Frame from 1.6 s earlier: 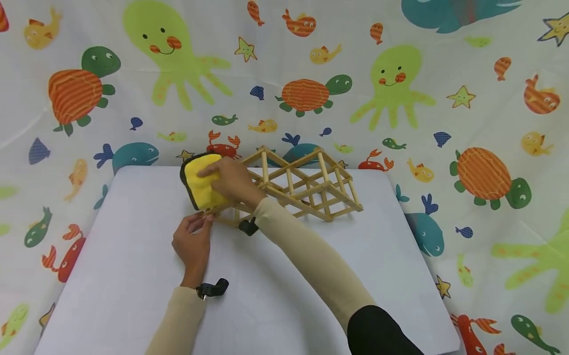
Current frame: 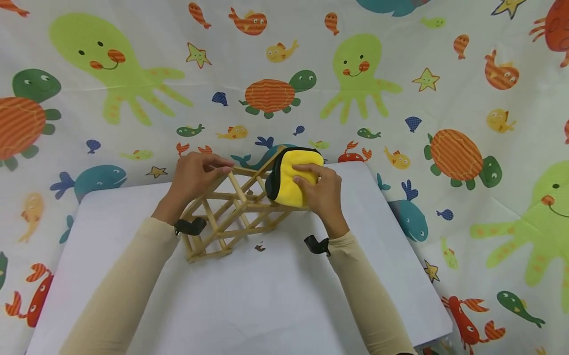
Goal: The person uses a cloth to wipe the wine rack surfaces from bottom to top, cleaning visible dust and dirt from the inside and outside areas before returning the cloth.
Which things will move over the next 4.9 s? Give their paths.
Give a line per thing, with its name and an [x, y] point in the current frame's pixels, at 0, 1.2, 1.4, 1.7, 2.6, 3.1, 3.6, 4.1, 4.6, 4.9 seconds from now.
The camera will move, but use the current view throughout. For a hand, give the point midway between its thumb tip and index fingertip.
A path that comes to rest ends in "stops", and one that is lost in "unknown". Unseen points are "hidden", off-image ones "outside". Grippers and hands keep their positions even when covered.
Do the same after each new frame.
yellow cloth with black trim: [293, 177] [291, 169] [286, 211] [286, 215] [291, 139] [300, 177] [319, 190] [330, 185] [326, 189] [308, 188]
wooden lattice wine rack: [244, 205] [272, 233] [273, 236] [274, 234] [262, 192] [257, 191] [258, 189] stops
left hand: [224, 167] [226, 165] [238, 161] [236, 164] [228, 187] [233, 184] stops
right hand: [288, 171] [287, 167] [286, 200] [287, 208] [289, 136] [303, 171] [318, 185] [326, 183] [323, 184] [307, 183]

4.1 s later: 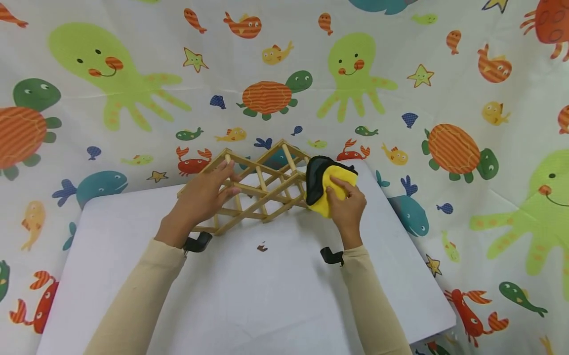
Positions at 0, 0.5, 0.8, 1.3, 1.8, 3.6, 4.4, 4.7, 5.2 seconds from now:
yellow cloth with black trim: [329, 183] [324, 187] [307, 187] [346, 195] [334, 194] hidden [274, 206] [240, 201] [258, 205]
left hand: [233, 186] [234, 183] [235, 182] [234, 183] [234, 182] [230, 181] [230, 167] stops
right hand: [325, 182] [322, 183] [306, 182] [342, 188] [330, 188] unknown

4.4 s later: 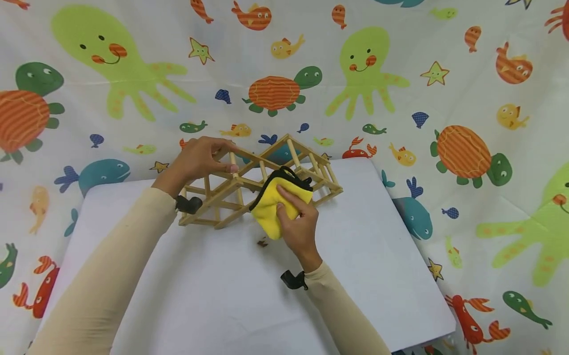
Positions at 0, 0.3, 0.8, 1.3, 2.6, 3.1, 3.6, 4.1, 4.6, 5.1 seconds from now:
yellow cloth with black trim: [276, 203] [241, 197] [260, 202] [276, 212] [216, 219] [260, 229] [256, 223] [305, 211] [281, 223] [262, 234]
right hand: [268, 198] [237, 197] [253, 198] [269, 206] [208, 221] [257, 221] [252, 215] [307, 205] [284, 214] [257, 223]

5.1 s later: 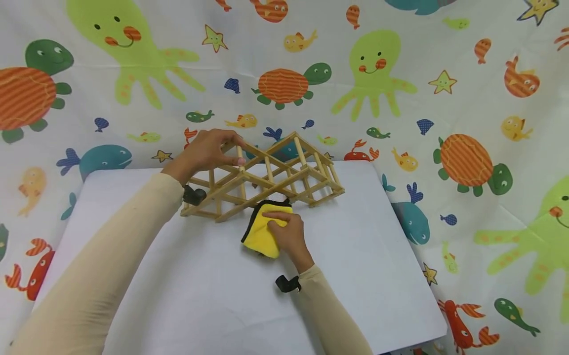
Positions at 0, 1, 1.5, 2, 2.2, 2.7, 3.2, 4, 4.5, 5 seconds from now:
yellow cloth with black trim: [263, 229] [259, 228] [231, 226] [229, 227] [228, 227] [229, 220] [228, 217] [207, 222] [196, 230] [209, 238]
right hand: [259, 218] [255, 221] [233, 215] unknown

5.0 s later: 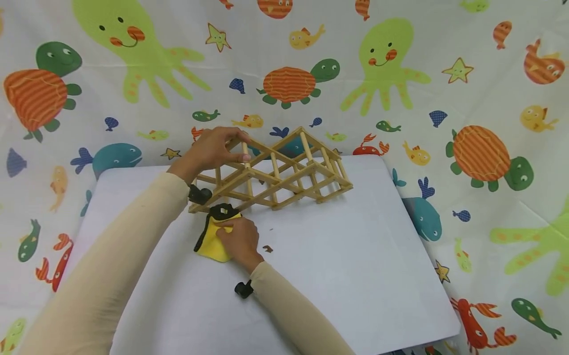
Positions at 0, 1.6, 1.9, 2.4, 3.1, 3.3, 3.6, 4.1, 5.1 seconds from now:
yellow cloth with black trim: [215, 234] [339, 205] [339, 200] [339, 190] [320, 140] [323, 144] [315, 142] [322, 147] [345, 152]
right hand: [212, 228] [331, 200] unknown

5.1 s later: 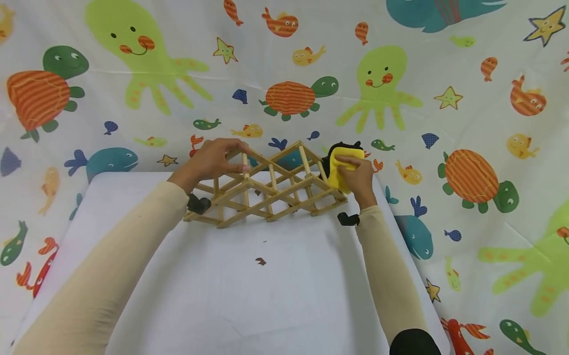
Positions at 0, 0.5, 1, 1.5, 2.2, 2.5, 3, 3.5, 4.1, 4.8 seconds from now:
yellow cloth with black trim: [340, 165] [338, 161] [315, 161] [300, 178] [293, 180] [289, 174] [290, 177] [294, 180] [298, 183] [292, 178]
right hand: [330, 166] [326, 161] [306, 166] [298, 180] [283, 177] [282, 171] [285, 176] [291, 178] [297, 177] [292, 185]

